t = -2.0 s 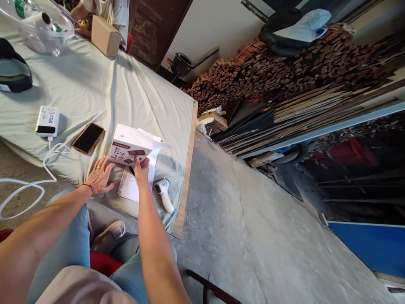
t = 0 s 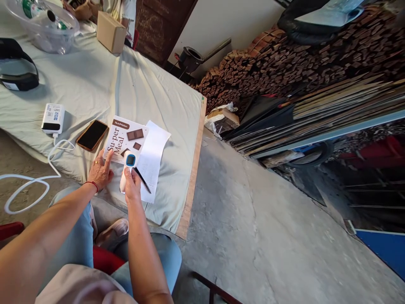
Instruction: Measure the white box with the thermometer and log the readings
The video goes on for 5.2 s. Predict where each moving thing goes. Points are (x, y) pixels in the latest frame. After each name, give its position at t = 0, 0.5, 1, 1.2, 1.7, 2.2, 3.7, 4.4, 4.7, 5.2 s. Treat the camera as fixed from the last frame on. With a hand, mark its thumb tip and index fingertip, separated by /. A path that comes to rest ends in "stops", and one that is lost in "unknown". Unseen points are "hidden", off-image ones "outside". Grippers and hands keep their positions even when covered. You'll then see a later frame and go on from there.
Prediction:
white infrared thermometer: (128, 167) (127, 167) (131, 173) (164, 183) (172, 193) stops
black pen: (143, 181) (143, 181) (143, 181) (143, 181) (145, 180) (152, 212) (148, 209) (149, 212) (153, 217) (146, 182)
left hand: (109, 170)/(111, 151) (110, 170)/(111, 151) (109, 169)/(110, 150) (111, 169)/(110, 150) (120, 176)/(111, 149) (123, 181)/(115, 150) (123, 182)/(115, 150) (123, 181)/(115, 150) (121, 180)/(114, 150) (119, 175)/(113, 150)
right hand: (127, 167)/(124, 174) (128, 166)/(122, 170) (134, 175)/(125, 174) (157, 187)/(165, 184) (147, 190)/(147, 187) (136, 197)/(135, 195) (134, 196)/(131, 196) (135, 197)/(133, 197) (145, 197)/(143, 194) (148, 184)/(147, 180)

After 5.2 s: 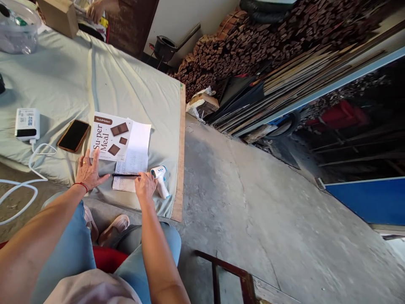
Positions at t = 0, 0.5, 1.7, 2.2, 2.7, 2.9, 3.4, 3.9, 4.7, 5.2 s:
white Super Meal box: (111, 137) (111, 137) (111, 137) (111, 137) (111, 137) (111, 137) (111, 137) (109, 137) (103, 130) (100, 129)
white infrared thermometer: (160, 180) (158, 178) (114, 163) (115, 163) (161, 171) (162, 175) (164, 179) stops
black pen: (127, 175) (125, 178) (125, 178) (125, 178) (125, 178) (125, 178) (135, 167) (128, 147) (124, 140) (129, 161)
left hand: (108, 174)/(97, 150) (105, 173)/(96, 151) (105, 174)/(97, 152) (105, 174)/(97, 152) (105, 172)/(97, 151) (105, 172)/(97, 151) (104, 172)/(96, 151) (103, 172)/(96, 152) (102, 171)/(97, 153) (118, 163)/(120, 158)
right hand: (139, 178)/(137, 174) (153, 183)/(162, 177) (111, 162)/(111, 169) (114, 161)/(110, 165) (156, 175)/(162, 173) (156, 180)/(163, 173) (145, 176)/(144, 175) (127, 141)/(131, 143) (123, 135)/(129, 134) (130, 157)/(128, 152)

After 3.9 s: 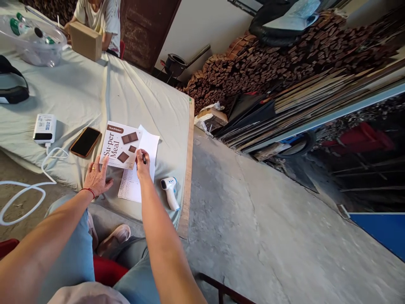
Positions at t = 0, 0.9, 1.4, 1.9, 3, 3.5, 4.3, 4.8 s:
white Super Meal box: (121, 144) (115, 137) stops
black pen: (144, 158) (140, 151) (139, 170) (162, 162) (156, 162) stops
left hand: (111, 178)/(106, 157) (110, 177)/(107, 158) (126, 170)/(128, 165) (131, 172)/(131, 161) stops
right hand: (138, 150)/(140, 152) (134, 144)/(139, 143) (138, 165)/(136, 160) (150, 157)/(147, 153) (143, 161)/(141, 160) stops

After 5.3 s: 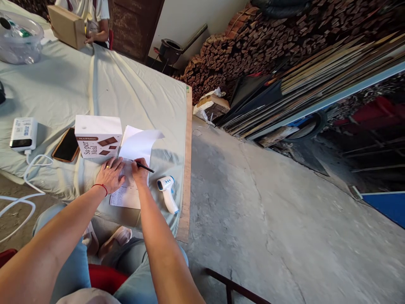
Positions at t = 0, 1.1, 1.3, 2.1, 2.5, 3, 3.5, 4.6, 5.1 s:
white Super Meal box: (99, 138) (99, 138) (99, 138) (99, 138) (99, 138) (97, 137) hidden (111, 140) (110, 139)
white infrared thermometer: (168, 193) (168, 193) (168, 193) (168, 193) (168, 193) (164, 186) (150, 178) (114, 173) (116, 176)
black pen: (144, 166) (145, 168) (145, 168) (137, 178) (130, 190) (126, 198) stops
left hand: (123, 176)/(123, 164) (123, 176)/(123, 164) (123, 176)/(123, 164) (123, 177)/(124, 164) (119, 175)/(121, 164) (93, 157)/(73, 146) unknown
right hand: (135, 162)/(134, 163) (136, 163)/(135, 164) (136, 163)/(135, 164) (139, 166)/(138, 159) (143, 180)/(142, 174) (156, 190)/(168, 184) (146, 187)/(149, 179) (114, 171)/(111, 173) (116, 174)/(113, 176)

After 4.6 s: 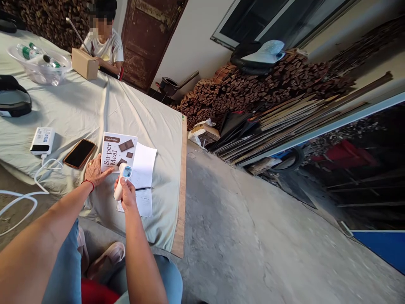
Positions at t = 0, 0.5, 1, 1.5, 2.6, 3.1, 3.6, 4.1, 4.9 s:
white Super Meal box: (118, 152) (118, 151) (118, 150) (114, 148) (108, 146) (107, 147) (113, 149) (119, 155) (106, 146)
white infrared thermometer: (122, 179) (124, 181) (160, 191) (163, 197) stops
black pen: (142, 188) (142, 188) (142, 188) (142, 188) (124, 167) (123, 174) (145, 185) (141, 178) (134, 169)
white paper log sheet: (139, 179) (139, 179) (139, 179) (133, 174) (132, 175) (130, 183) stops
left hand: (113, 169)/(103, 155) (113, 169)/(102, 155) (113, 168)/(101, 153) (107, 164)/(97, 152) (104, 163)/(90, 152) (104, 162)/(90, 151) (103, 163)/(91, 152) (112, 172)/(104, 158) (103, 162)/(96, 159)
right hand: (122, 177)/(118, 180) (124, 179)/(119, 183) (154, 193)/(161, 186) (114, 198)/(119, 185) (127, 169)/(122, 164) (128, 174)/(125, 166) (140, 176)/(139, 176) unknown

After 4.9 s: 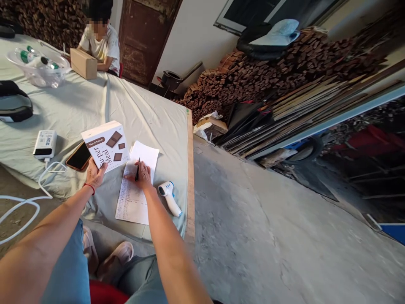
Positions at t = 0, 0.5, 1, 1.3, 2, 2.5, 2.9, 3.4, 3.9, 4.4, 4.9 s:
white Super Meal box: (107, 147) (109, 149) (117, 154) (120, 156) stops
black pen: (137, 171) (137, 174) (138, 174) (138, 175) (151, 185) (151, 186) (153, 184) (150, 186) stops
left hand: (105, 164)/(98, 161) (105, 165)/(99, 160) (110, 168)/(102, 160) (112, 175)/(105, 161) (111, 175)/(107, 162) (131, 195)/(135, 184) stops
right hand: (127, 176)/(133, 166) (131, 176)/(132, 169) (131, 174)/(132, 168) (132, 173)/(132, 167) (142, 179)/(141, 178) (143, 180)/(141, 178) (142, 179)/(141, 179) stops

